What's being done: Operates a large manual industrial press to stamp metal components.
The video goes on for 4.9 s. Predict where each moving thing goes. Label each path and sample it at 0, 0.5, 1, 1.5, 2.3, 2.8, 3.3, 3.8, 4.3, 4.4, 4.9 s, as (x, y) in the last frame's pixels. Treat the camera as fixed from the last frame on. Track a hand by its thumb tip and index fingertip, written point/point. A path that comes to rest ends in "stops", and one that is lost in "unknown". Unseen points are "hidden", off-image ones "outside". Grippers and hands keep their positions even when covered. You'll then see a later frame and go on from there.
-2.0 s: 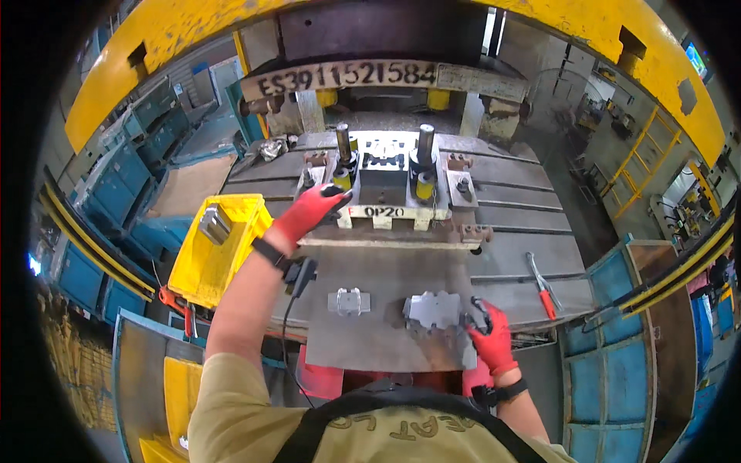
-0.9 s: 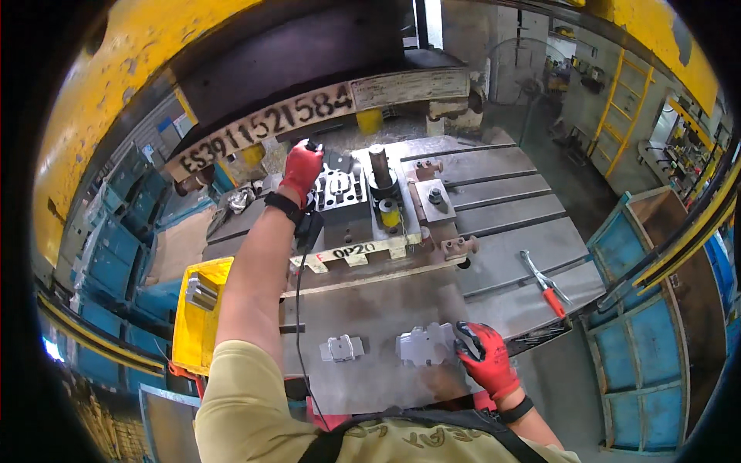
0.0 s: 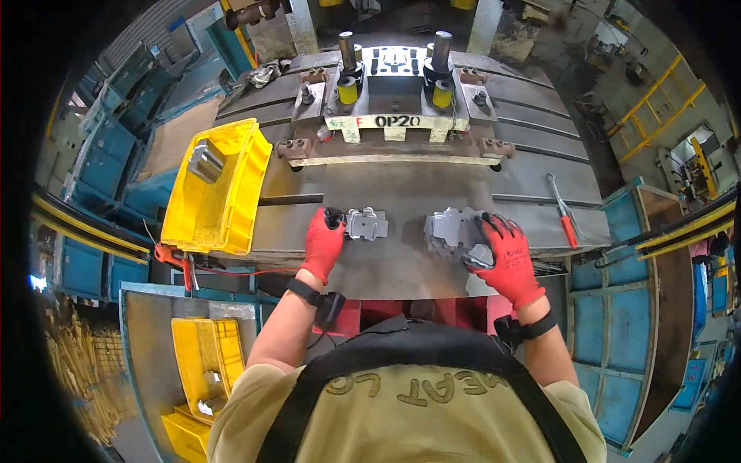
notched metal plate: (454, 226) (453, 224) (456, 175) (396, 57) (386, 70) (395, 57) stops
left hand: (352, 225)/(343, 213) (369, 244)/(371, 200) (341, 227)/(331, 203) (288, 296)/(287, 290) (310, 318)/(312, 317) (322, 314)/(324, 313) (336, 310)/(343, 306) (339, 301)/(344, 297) (336, 307)/(340, 305) (332, 315)/(337, 313) (286, 165)/(294, 167)
right hand: (482, 266)/(492, 222) (479, 257)/(480, 219) (493, 196)/(486, 175) (418, 72)/(412, 65) (413, 90)/(409, 80) (452, 137)/(454, 123) (522, 320)/(521, 318) (506, 306)/(506, 306) (507, 305)/(504, 304) (502, 312)/(502, 310) (475, 261)/(484, 223)

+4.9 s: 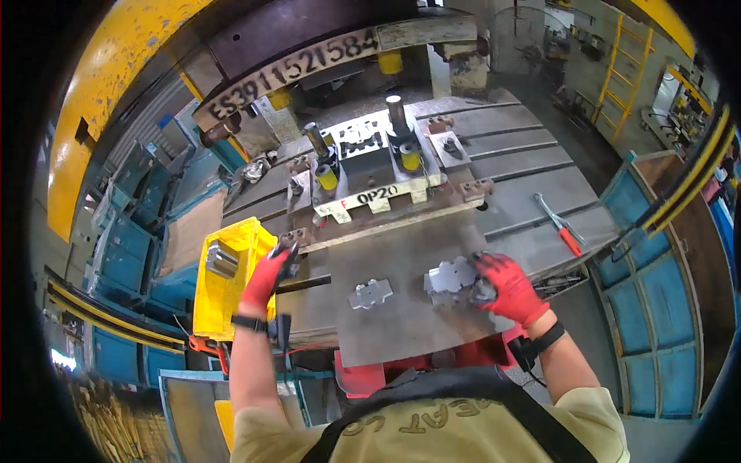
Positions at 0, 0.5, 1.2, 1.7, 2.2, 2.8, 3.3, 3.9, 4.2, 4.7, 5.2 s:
notched metal plate: (360, 134) (360, 138) (355, 131) (369, 289) (373, 290) stops
notched metal plate: (450, 277) (450, 277) (450, 277) (449, 274) (443, 247) (367, 130) (362, 140) (361, 134) stops
left hand: (296, 252)/(304, 252) (356, 149)/(342, 148) (338, 135)/(335, 132) (353, 290)/(353, 284) (376, 301)/(362, 285) (330, 342)/(317, 331) (348, 387)/(351, 386) unknown
right hand: (491, 301)/(489, 264) (480, 314)/(472, 295) (480, 313)/(469, 295) (486, 293)/(476, 276) (486, 257)/(476, 240) (386, 140)/(381, 136) (388, 164)/(384, 151) (569, 295)/(574, 299) (532, 347)/(532, 335) (530, 333)/(531, 327) (534, 337)/(536, 330)

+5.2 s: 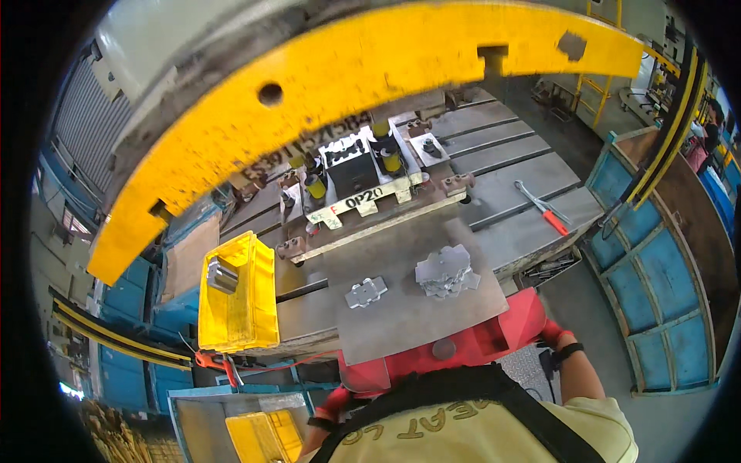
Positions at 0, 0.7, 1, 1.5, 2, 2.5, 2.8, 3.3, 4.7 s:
notched metal plate: (345, 150) (345, 150) (339, 151) (353, 185) (364, 289) (368, 296) stops
notched metal plate: (443, 267) (443, 267) (443, 267) (443, 267) (441, 270) (418, 214) (366, 136) (348, 161) (351, 138)
right hand: (534, 327)/(536, 320) (466, 313)/(456, 291) (462, 317)/(456, 298) (472, 305)/(459, 291) (481, 288)/(472, 278) (469, 218)/(453, 203) (397, 149)/(387, 139) (372, 166)/(369, 159) (536, 328)/(538, 318)

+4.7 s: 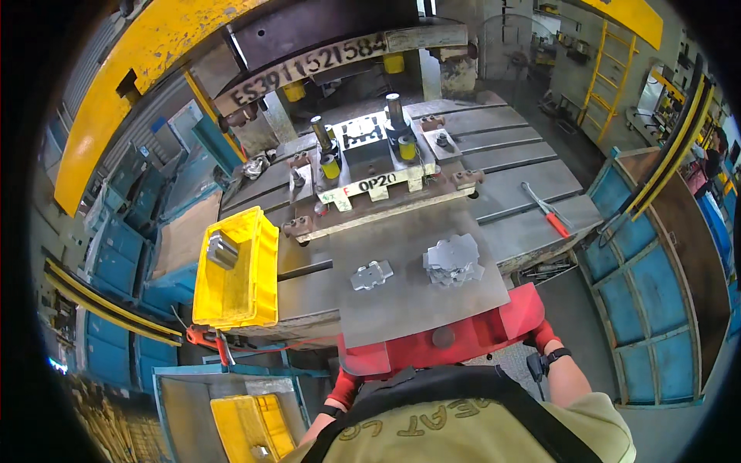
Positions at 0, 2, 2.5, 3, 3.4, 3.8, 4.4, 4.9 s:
notched metal plate: (361, 127) (350, 143) (345, 126) (367, 267) (373, 277) stops
notched metal plate: (452, 255) (452, 255) (452, 255) (445, 252) (445, 260) (436, 229) (364, 123) (361, 130)
left hand: (371, 365)/(376, 363) (337, 142)/(334, 145) (330, 126)/(328, 126) (350, 277)/(351, 271) (369, 285)/(355, 272) (379, 292)/(365, 269) (313, 380)/(312, 379) (346, 395)/(347, 393)
right hand: (527, 328)/(529, 318) (466, 307)/(462, 287) (469, 303)/(462, 284) (479, 280)/(468, 267) (485, 278)/(474, 262) (476, 242)/(465, 229) (383, 141)/(375, 133) (383, 169)/(387, 154)

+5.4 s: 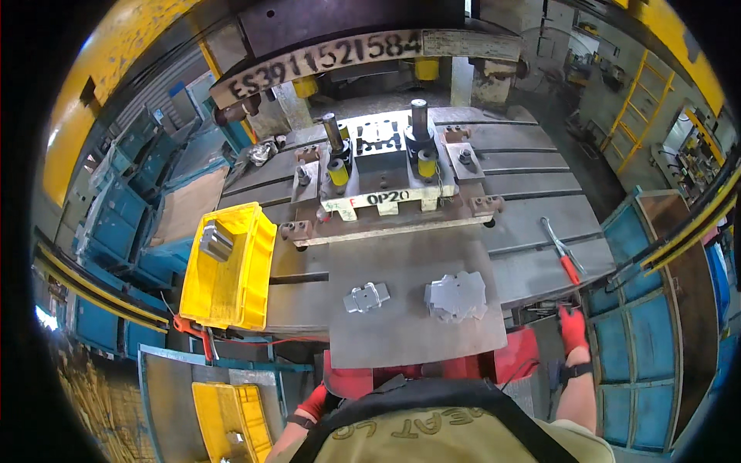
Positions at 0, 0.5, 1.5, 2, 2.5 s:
left hand: (349, 384)/(354, 383) (355, 368)/(359, 365) (316, 364)/(318, 360) (339, 158)/(341, 159) (348, 144)/(350, 141)
right hand: (565, 306)/(570, 311) (525, 347)/(524, 348) (546, 336)/(557, 330) (469, 324)/(466, 299) (463, 334)/(462, 311)

